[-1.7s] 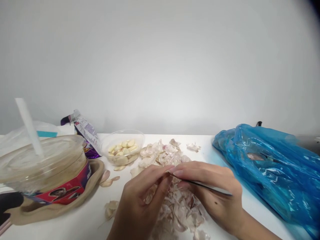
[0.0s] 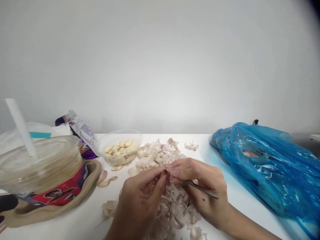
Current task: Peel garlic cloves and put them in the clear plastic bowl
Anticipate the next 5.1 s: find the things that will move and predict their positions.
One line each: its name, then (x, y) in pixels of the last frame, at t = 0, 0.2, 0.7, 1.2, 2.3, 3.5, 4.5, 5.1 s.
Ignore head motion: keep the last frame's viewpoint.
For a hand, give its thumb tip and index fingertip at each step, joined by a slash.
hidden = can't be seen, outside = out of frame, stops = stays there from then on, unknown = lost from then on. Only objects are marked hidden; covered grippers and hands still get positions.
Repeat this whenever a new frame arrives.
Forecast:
thin metal peeling tool: (195, 186) (195, 187) (196, 175) (191, 174) (194, 168) (194, 165) (191, 163) (188, 163)
garlic clove: (165, 172) (163, 171) (164, 171) (150, 157) (167, 174) stops
left hand: (169, 179)/(174, 169) (168, 179)/(172, 169) (173, 176)/(174, 170) (157, 161)/(158, 164) (174, 181)/(173, 169) (176, 181)/(174, 167) (177, 186)/(176, 172) (177, 183)/(175, 172)
right hand: (178, 181)/(169, 180) (178, 182)/(169, 183) (181, 174)/(175, 173) (178, 177)/(172, 176) (178, 173)/(173, 168) (180, 169)/(175, 165) (178, 169)/(174, 169) (176, 169)/(172, 168)

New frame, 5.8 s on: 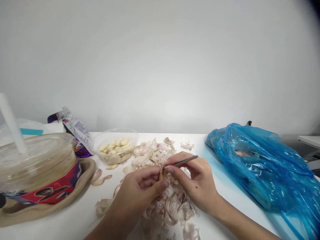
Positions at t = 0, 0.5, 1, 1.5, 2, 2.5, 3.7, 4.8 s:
thin metal peeling tool: (181, 162) (179, 162) (179, 162) (177, 162) (177, 163) (177, 163) (175, 168) (174, 169)
left hand: (171, 180)/(170, 172) (172, 181)/(172, 176) (174, 183)/(175, 177) (175, 184)/(175, 181) (174, 183)/(173, 184) (175, 183)/(174, 183) (173, 183)/(173, 185) (175, 183)/(173, 186)
right hand: (169, 167)/(166, 167) (169, 168)/(165, 169) (168, 168)/(165, 170) (169, 169)/(166, 172) (168, 170)/(166, 173) (167, 171)/(166, 175) stops

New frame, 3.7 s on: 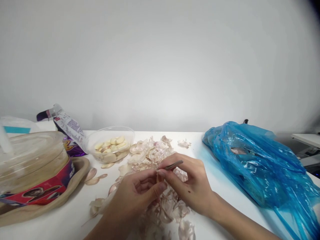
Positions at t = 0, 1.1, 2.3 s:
left hand: (168, 181)/(168, 184) (170, 181)/(168, 185) (173, 186)/(169, 188)

